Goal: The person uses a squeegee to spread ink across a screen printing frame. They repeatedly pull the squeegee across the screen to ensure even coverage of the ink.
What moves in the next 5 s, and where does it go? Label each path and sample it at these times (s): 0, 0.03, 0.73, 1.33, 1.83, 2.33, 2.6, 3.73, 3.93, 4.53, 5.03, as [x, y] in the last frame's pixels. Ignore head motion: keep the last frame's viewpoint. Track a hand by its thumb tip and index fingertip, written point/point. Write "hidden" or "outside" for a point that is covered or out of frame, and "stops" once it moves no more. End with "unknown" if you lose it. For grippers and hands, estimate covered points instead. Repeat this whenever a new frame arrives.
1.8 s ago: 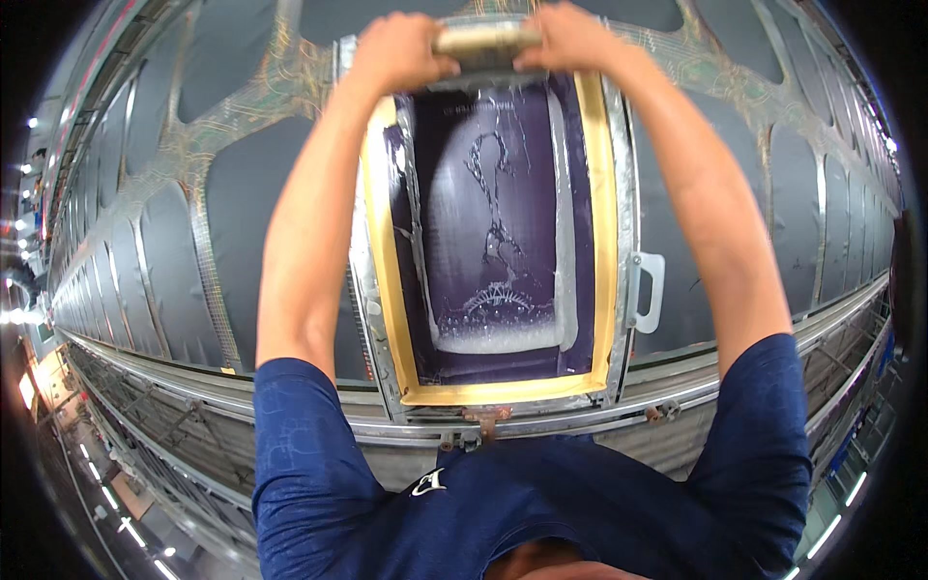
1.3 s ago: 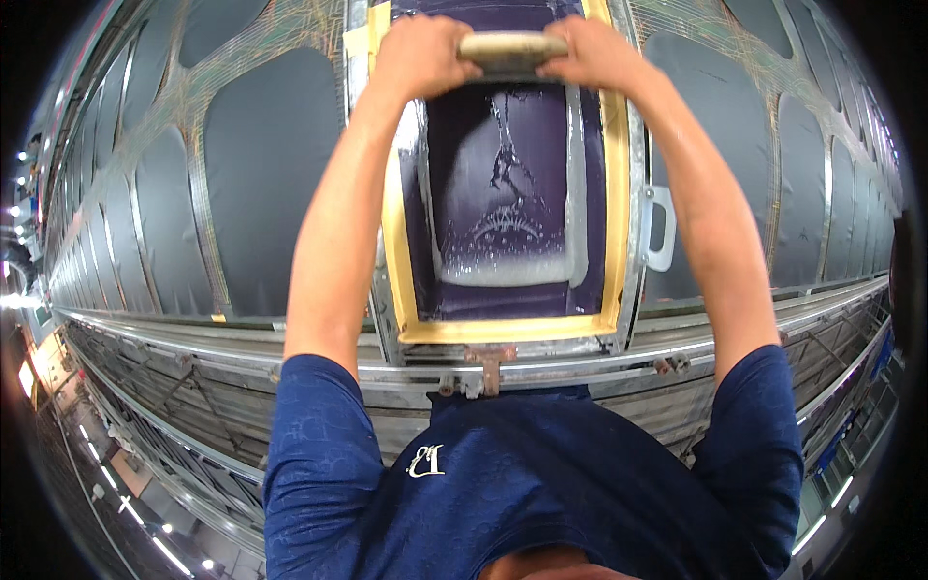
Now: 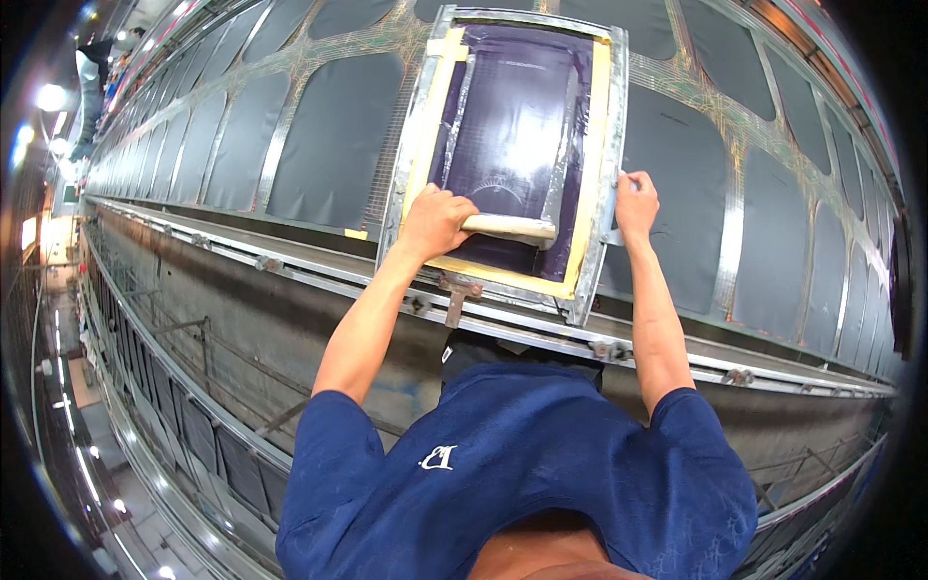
wooden-handled squeegee: [496, 228] [488, 229] [503, 121] [518, 52] [489, 230] [519, 49] [519, 44] [474, 217] [488, 226] [444, 217] [369, 209]
metal screen printing frame with purple mesh and yellow tape: [510, 142] [504, 143] [497, 150] [497, 150] [497, 150] [497, 150] [497, 150] [497, 150] [497, 150] [465, 129] [412, 136]
left hand: [465, 228]/[472, 217] [458, 233]/[466, 220] [465, 124]/[479, 112] [497, 63]/[494, 49] [459, 223]/[461, 216] [493, 58]/[490, 45] [498, 53]/[495, 38] [454, 224]/[455, 209] [460, 231]/[466, 215] [408, 223]/[415, 208] [339, 216]/[345, 205]
right hand: [623, 174]/[626, 178] [619, 173]/[623, 177] [597, 128]/[607, 126] [537, 69]/[546, 61] [515, 236]/[521, 227] [538, 66]/[547, 56] [541, 58]/[550, 51] [467, 77]/[483, 77] [623, 163]/[627, 176] [572, 153]/[576, 158] [494, 148]/[501, 151]

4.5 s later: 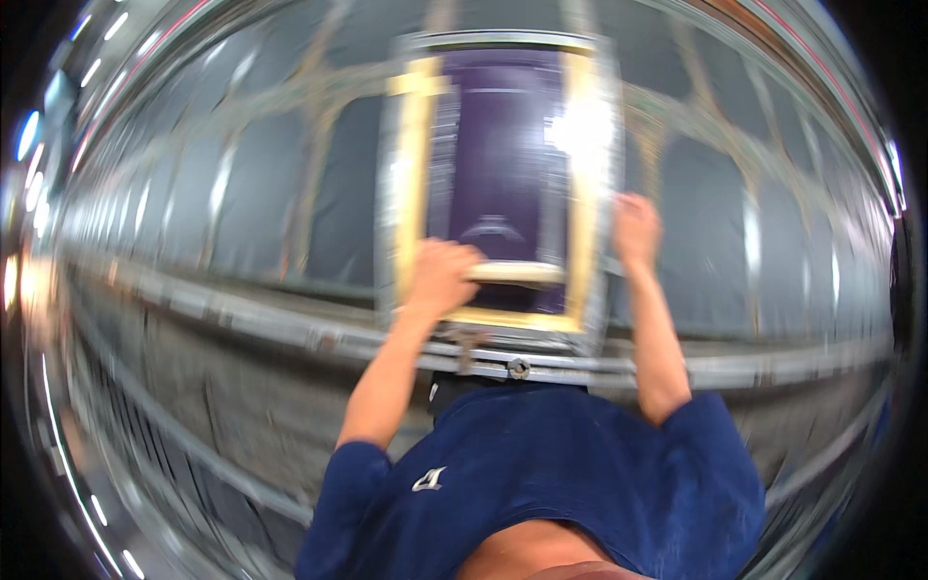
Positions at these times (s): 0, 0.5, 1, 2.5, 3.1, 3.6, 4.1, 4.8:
wooden-handled squeegee: [502, 273] [416, 269] [429, 231] [442, 157] [449, 97] [426, 265] [433, 273] [451, 247]
metal screen printing frame with purple mesh and yellow tape: [502, 174] [447, 185] [441, 187] [435, 180] stops
left hand: [462, 281]/[470, 266] [382, 279]/[390, 267] [391, 236]/[408, 216] [413, 168]/[413, 156] [428, 111]/[426, 97] [410, 271]/[412, 262] [403, 269]/[407, 258] [425, 256]/[428, 243]
right hand: [615, 197]/[615, 200] [540, 195]/[543, 196] [540, 211]/[547, 212] [467, 170]/[475, 161] [471, 111]/[478, 104] [440, 281]/[449, 248] unknown

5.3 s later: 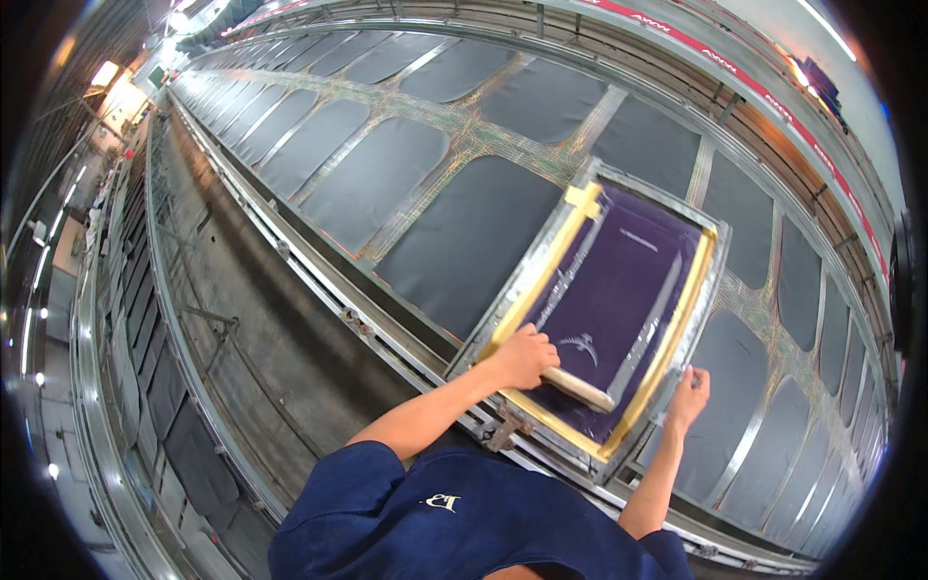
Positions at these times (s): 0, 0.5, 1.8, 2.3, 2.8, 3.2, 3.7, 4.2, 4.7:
wooden-handled squeegee: [568, 383] [429, 312] [530, 180] [450, 291] [543, 161] [531, 179] [450, 291] [437, 290] [337, 224]
metal screen printing frame with purple mesh and yellow tape: [603, 307] [488, 232] [491, 232] [491, 232] [491, 232] [491, 232] [491, 232] [486, 233] [386, 170]
left hand: [533, 376]/[547, 365] [403, 306]/[414, 299] [511, 180]/[515, 172] [430, 281]/[434, 275] [525, 163]/[526, 153] [512, 180]/[512, 171] [428, 287]/[435, 278] [407, 280]/[420, 273] [320, 225]/[327, 216]
right hand: [686, 368]/[684, 374] [571, 293]/[572, 301] [542, 195]/[553, 194] [467, 306]/[474, 298] [555, 177]/[565, 174] [542, 194]/[554, 193] [476, 295]/[494, 285] [575, 280]/[578, 292] [445, 212]/[448, 222]

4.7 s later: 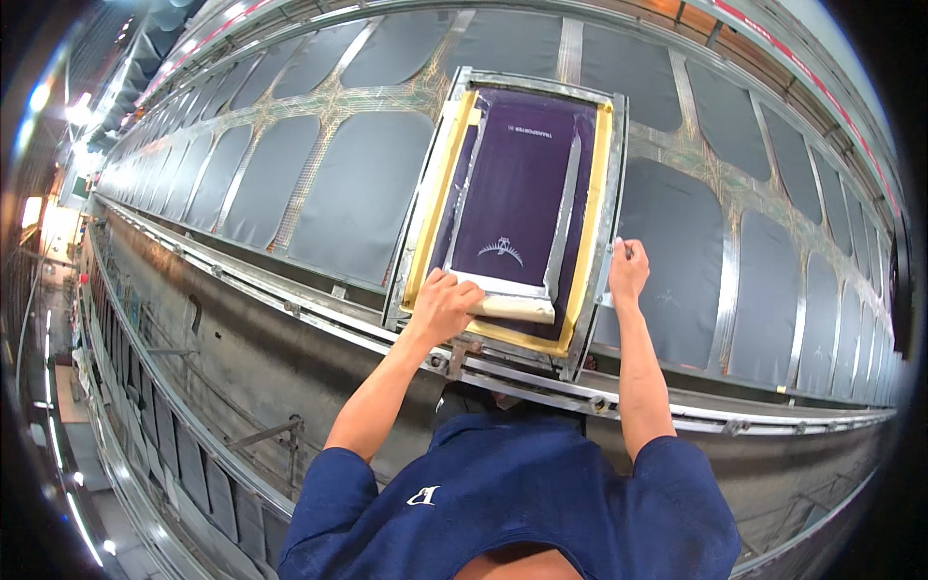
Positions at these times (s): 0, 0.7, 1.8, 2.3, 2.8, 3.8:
wooden-handled squeegee: [499, 304] [529, 160] [507, 284] [538, 117] [529, 183] [454, 273]
metal screen printing frame with purple mesh and yellow tape: [513, 206] [515, 211] [515, 211] [515, 211] [515, 211] [466, 194]
left hand: [467, 314]/[480, 299] [496, 164]/[511, 156] [482, 281]/[483, 272] [519, 124]/[514, 114] [505, 190]/[502, 179] [419, 277]/[427, 266]
right hand: [620, 245]/[621, 254] [598, 177]/[608, 171] [532, 295]/[540, 285] [557, 131]/[565, 123] [545, 196]/[554, 190] [579, 216]/[585, 225]

